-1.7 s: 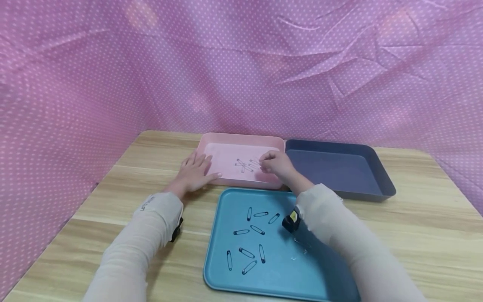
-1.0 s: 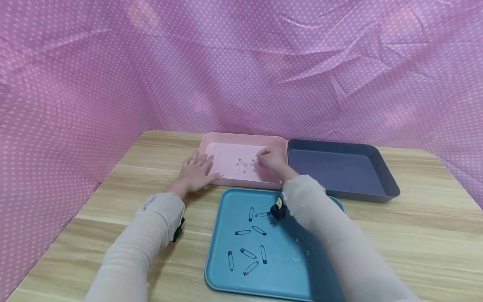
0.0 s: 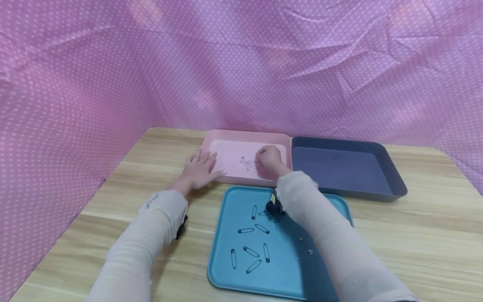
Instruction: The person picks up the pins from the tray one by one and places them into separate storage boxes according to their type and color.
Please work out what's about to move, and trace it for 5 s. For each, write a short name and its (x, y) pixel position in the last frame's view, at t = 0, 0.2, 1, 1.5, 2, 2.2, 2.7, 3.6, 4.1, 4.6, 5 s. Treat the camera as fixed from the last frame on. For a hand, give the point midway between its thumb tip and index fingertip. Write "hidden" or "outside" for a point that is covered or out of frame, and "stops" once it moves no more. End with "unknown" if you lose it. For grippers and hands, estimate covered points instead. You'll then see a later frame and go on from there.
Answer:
right hand: (254, 159) (255, 157) (263, 158) (270, 166) (278, 177) (281, 182) (290, 200) (303, 228) (305, 238) stops

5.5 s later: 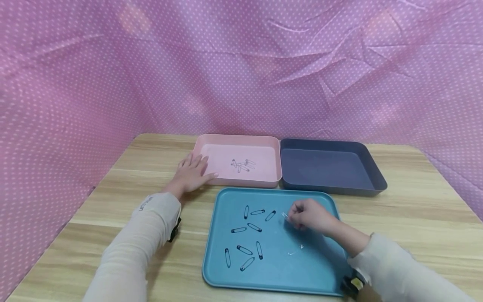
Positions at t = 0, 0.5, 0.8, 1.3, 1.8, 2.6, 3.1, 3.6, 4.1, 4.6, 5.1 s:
silver safety pin: (287, 217) (278, 188) (270, 173) (262, 161) (254, 159) (245, 162) (242, 164) (242, 164) hidden hidden hidden
right hand: (286, 217) (277, 191) (269, 177) (259, 163) (251, 158) (243, 159) (241, 160) (240, 158) (246, 159) (259, 166) (271, 185)

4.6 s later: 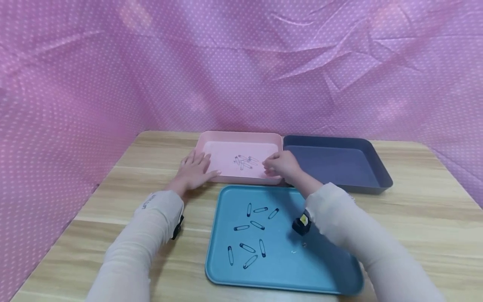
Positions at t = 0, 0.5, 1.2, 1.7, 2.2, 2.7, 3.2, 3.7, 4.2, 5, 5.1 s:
silver safety pin: (299, 248) (299, 248) (299, 248) (299, 248) (299, 248) (299, 249) (297, 248) (295, 234) (287, 210) (262, 169) (259, 166)
right hand: (262, 163) (274, 182) (284, 210) (291, 224) (297, 236) (298, 244) (300, 247) (297, 237) (285, 210) (262, 170) (260, 166)

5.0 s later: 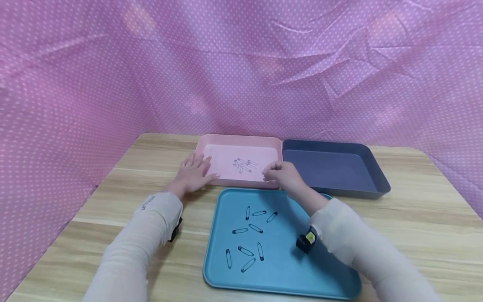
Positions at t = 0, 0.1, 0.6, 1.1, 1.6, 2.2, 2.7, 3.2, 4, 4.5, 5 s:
silver safety pin: (261, 172) (259, 169) (251, 165) (246, 165) (244, 166) hidden hidden hidden hidden hidden hidden
right hand: (261, 172) (259, 169) (250, 163) (248, 163) (245, 162) (250, 160) (260, 160) (283, 158) (320, 166) (345, 171) (354, 171)

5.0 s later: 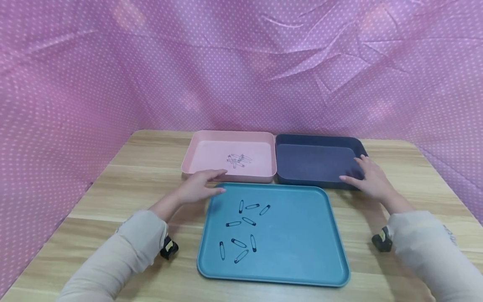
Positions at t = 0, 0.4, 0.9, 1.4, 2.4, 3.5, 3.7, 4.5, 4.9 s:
black safety pin: (234, 224) (234, 224) (234, 224) (234, 224) (234, 223) (270, 183) (280, 178) (306, 165) (311, 167)
left hand: (223, 180) (230, 198) (233, 212) (231, 216) (229, 222) (263, 181) (273, 173) (298, 162) (303, 165)

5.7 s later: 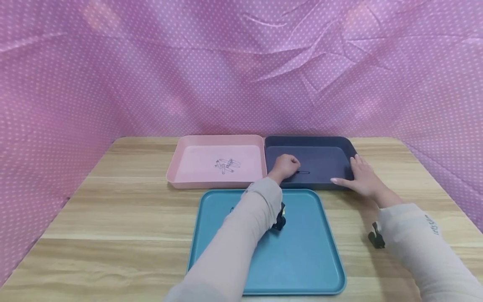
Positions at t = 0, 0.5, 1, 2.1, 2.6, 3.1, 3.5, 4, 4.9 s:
black safety pin: (232, 210) (232, 210) (232, 210) (232, 210) (232, 210) (232, 210) (231, 216) (231, 216) (255, 189)
left hand: (295, 166) (294, 162) (295, 165) (257, 186) (238, 198) (230, 210) (228, 213) (226, 212) (248, 186)

